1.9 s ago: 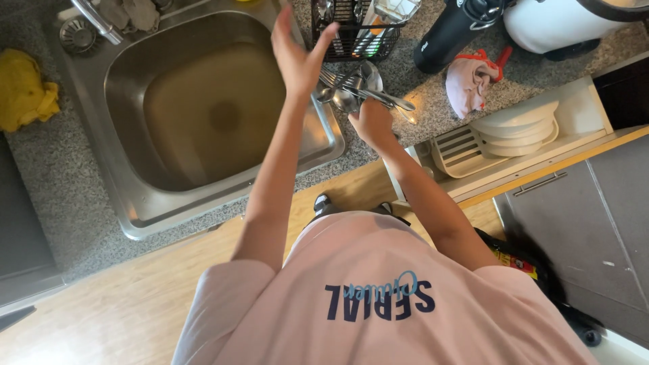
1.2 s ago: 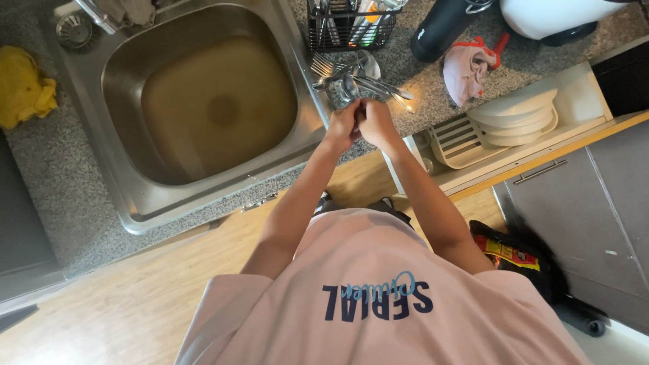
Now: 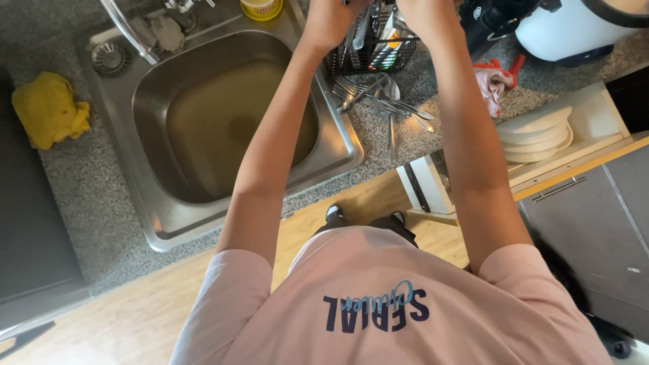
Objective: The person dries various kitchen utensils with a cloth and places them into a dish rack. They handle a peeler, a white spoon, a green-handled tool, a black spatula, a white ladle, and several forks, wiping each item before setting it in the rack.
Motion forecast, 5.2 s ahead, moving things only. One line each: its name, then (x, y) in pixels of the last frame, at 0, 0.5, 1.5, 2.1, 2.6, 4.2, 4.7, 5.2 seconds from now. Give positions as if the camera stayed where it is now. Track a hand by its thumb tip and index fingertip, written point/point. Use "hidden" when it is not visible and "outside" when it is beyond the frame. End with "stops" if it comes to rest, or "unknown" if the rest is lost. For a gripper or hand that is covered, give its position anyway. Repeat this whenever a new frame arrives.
bunch of large metal spoons: (363, 39) (357, 19) hidden hidden hidden hidden hidden hidden
bunch of metal forks: (363, 96) (363, 96) (368, 92) (371, 55) (364, 35) (309, 62) (304, 60) (298, 63)

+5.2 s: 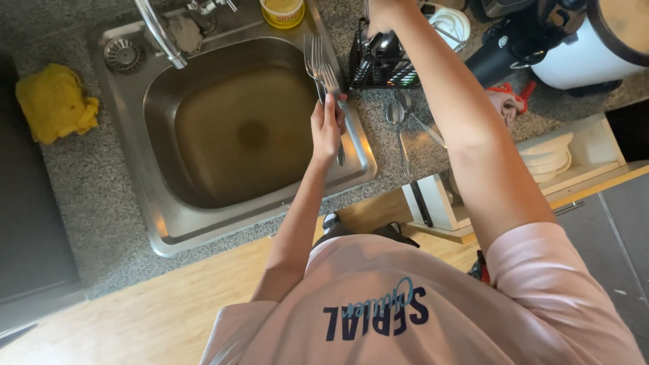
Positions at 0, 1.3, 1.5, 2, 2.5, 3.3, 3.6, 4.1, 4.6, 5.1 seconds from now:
bunch of metal forks: (328, 83) (326, 97) (327, 96) (330, 99) (350, 80) (436, 59) (446, 49) (439, 47) (431, 44) (423, 42)
single metal fork: hidden hidden hidden hidden hidden (398, 54) (400, 58) (339, 78) (364, 69) (405, 24)
left hand: (329, 97)/(343, 101) (324, 106)/(338, 110) (325, 107)/(339, 112) (328, 108)/(342, 114) (344, 90)/(359, 100) (404, 81)/(409, 95) (400, 84)/(411, 100) (350, 88)/(366, 87) (369, 82)/(384, 90) (336, 77)/(344, 74)

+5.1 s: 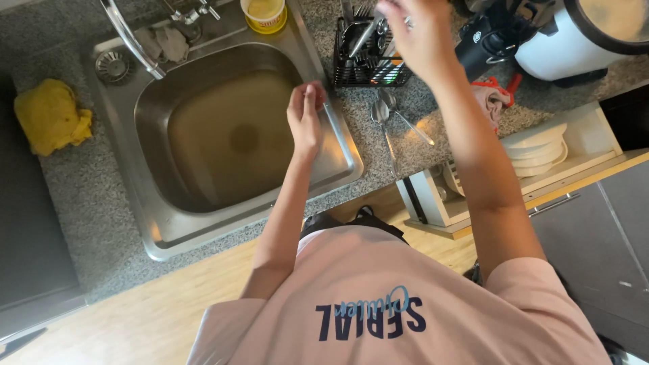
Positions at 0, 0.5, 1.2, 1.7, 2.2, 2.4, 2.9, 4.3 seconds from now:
single metal fork: (365, 35) (360, 57) hidden hidden hidden hidden hidden hidden
pair of metal spoons: (388, 116) (388, 116) (379, 131) (347, 99) (352, 54) (353, 36) hidden hidden
left hand: (310, 87)/(318, 83) (341, 106)/(346, 104) (377, 128)/(371, 117) (341, 94)/(342, 78) (351, 110)/(348, 99) (347, 110)/(347, 101) (332, 105)/(333, 95) (334, 99)/(333, 95)
right hand: (381, 9)/outside (383, 42)/(389, 44) (386, 120)/(391, 109) (351, 90)/(348, 78) unknown

